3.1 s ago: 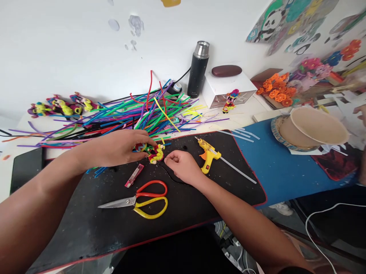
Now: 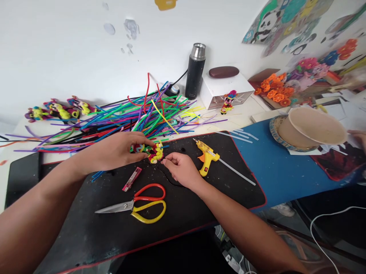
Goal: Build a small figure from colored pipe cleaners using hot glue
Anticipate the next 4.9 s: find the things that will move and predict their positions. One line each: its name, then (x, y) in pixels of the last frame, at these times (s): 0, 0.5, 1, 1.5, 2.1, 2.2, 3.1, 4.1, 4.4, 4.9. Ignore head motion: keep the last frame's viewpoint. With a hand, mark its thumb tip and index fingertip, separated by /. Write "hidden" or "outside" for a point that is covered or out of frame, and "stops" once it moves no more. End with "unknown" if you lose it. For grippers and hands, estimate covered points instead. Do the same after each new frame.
yellow and green pipe cleaner figure: (154, 152) (155, 152) (155, 152) (154, 152) (147, 154) (147, 155) (153, 164) (161, 156) stops
small black pipe cleaner piece: (183, 150) (183, 150) (183, 150) (183, 150) (183, 150) (183, 150) (183, 150) (184, 149) (183, 150) (177, 156)
left hand: (153, 155)/(156, 148) (153, 154)/(156, 148) (152, 154)/(156, 148) (149, 153)/(154, 147) (143, 153)/(151, 146) (143, 154)/(152, 147) (148, 161)/(161, 151) (158, 153)/(166, 149) (151, 142)/(158, 138) (148, 161)/(154, 159)
right hand: (162, 160)/(163, 165) (162, 161)/(163, 165) (162, 161)/(163, 165) (162, 162)/(163, 166) (164, 157)/(167, 162) (164, 157)/(167, 163) (161, 163)/(165, 166) (186, 148)/(185, 150) (185, 150)/(185, 148) (176, 156)/(179, 157)

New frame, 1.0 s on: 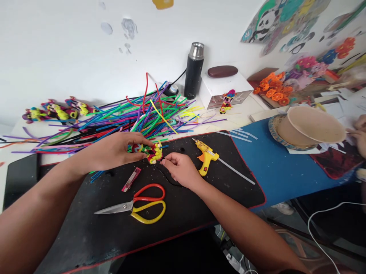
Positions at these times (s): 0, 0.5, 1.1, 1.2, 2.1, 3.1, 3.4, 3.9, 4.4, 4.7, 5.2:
yellow and green pipe cleaner figure: (154, 152) (153, 152) (146, 154) (145, 155) (152, 164) (159, 156) stops
small black pipe cleaner piece: (182, 149) (182, 149) (182, 149) (182, 149) (182, 149) (183, 149) (183, 150) (176, 156) (166, 167) stops
left hand: (151, 154)/(155, 148) (147, 153)/(153, 147) (142, 153)/(150, 146) (142, 155)/(151, 148) (147, 161)/(160, 151) (157, 153)/(165, 149) (150, 142)/(157, 138) (147, 162)/(153, 159) (167, 171)/(165, 169) stops
right hand: (162, 161)/(163, 165) (161, 162)/(162, 166) (163, 157)/(166, 162) (163, 157)/(166, 163) (160, 163)/(164, 166) (186, 148)/(184, 150) (185, 149)/(184, 148) (175, 156)/(178, 156) (164, 166)/(170, 169) stops

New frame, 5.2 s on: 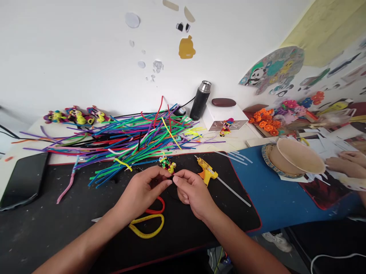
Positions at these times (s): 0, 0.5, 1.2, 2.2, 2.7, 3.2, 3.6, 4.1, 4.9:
small black pipe cleaner piece: (172, 178) (170, 179) (171, 179) (170, 167) (167, 165) (167, 168) (167, 166) (175, 174) (169, 175)
left hand: (170, 181)/(170, 179) (170, 177)/(167, 179) (173, 178)/(169, 180) (173, 171)/(168, 171) (169, 166)/(165, 171) (170, 169)/(167, 174) (161, 168)/(161, 169) (150, 183)/(158, 178) (169, 176)/(163, 180)
right hand: (173, 176)/(175, 181) (172, 178)/(173, 183) (170, 179)/(173, 183) (171, 165)/(172, 170) (169, 164)/(170, 169) (168, 166)/(169, 172) (172, 164)/(170, 169) (178, 171)/(178, 178) (173, 173)/(172, 179)

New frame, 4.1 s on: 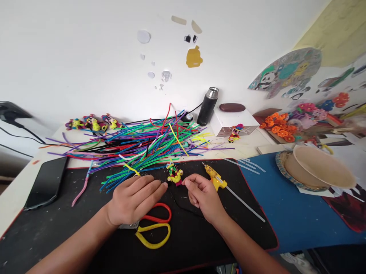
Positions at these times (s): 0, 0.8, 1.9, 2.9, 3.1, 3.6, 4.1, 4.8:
small black pipe cleaner piece: (182, 183) (176, 184) (171, 192) stops
left hand: (157, 191)/(165, 186) (176, 185)/(170, 188) (172, 188)/(168, 201) (175, 185)/(167, 200) (174, 189)/(168, 198) (174, 188)/(168, 196) (174, 189)/(166, 200) (173, 190)/(171, 194)
right hand: (185, 180)/(185, 187) (180, 183)/(179, 187) (173, 192)/(171, 195) (174, 189)/(175, 194) (176, 187)/(177, 194) (174, 189)/(174, 191) (174, 190)/(175, 194) (174, 188)/(176, 194)

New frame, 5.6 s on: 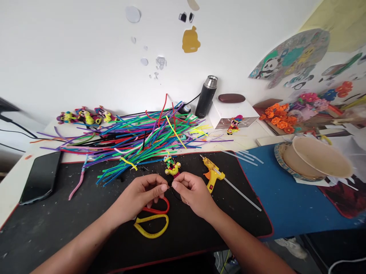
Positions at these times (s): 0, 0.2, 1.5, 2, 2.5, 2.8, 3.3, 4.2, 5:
yellow hot glue gun: (214, 173) (214, 173) (214, 173) (214, 173) (214, 172) (217, 172) (208, 169) (182, 167) (181, 169)
small black pipe cleaner piece: (170, 186) (169, 185) (192, 191) hidden hidden hidden hidden (157, 159) (157, 159)
left hand: (170, 186)/(167, 192) (171, 184)/(165, 191) (194, 193)/(189, 196) (209, 196)/(208, 201) (215, 201)/(214, 208) (214, 210)/(215, 214) (205, 209)/(203, 215) (154, 158)/(152, 165) (154, 160)/(152, 166)
right hand: (172, 182)/(174, 188) (171, 183)/(173, 189) (211, 178)/(206, 182) (219, 178)/(215, 188) (216, 177)/(216, 189) (216, 180)/(213, 186) (202, 177)/(196, 174) (179, 168)/(175, 184) (174, 171)/(178, 190)

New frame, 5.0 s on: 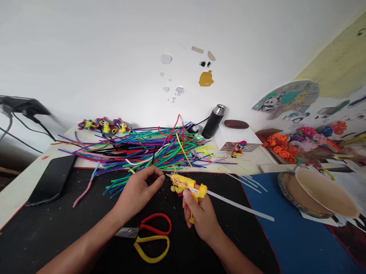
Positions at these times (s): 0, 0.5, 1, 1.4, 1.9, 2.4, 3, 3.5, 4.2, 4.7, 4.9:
yellow hot glue gun: (190, 187) (191, 188) (191, 188) (191, 188) (191, 189) (192, 188) (203, 184) (221, 187) (219, 188) (222, 190) (222, 190)
small black pipe cleaner piece: (168, 175) (167, 175) (166, 175) (165, 176) (165, 176) (166, 177) (159, 173) (149, 162) (182, 174) (184, 182) (186, 182)
left hand: (166, 176)/(162, 181) (166, 175)/(162, 182) (165, 175)/(161, 180) (165, 176)/(161, 182) (164, 175)/(160, 180) (165, 178)/(161, 183) (157, 174)/(154, 175) (149, 161)/(144, 167) (184, 174)/(179, 180) (187, 180)/(181, 188) (189, 183)/(183, 190)
right hand: (184, 189)/(184, 209) (184, 189)/(184, 208) (185, 189)/(185, 210) (185, 188)/(185, 209) (184, 191)/(186, 212) (185, 189)/(186, 210) (197, 183)/(188, 195) (222, 180)/(209, 187) (210, 195)/(211, 206) (187, 185)/(186, 188) (188, 185)/(186, 188)

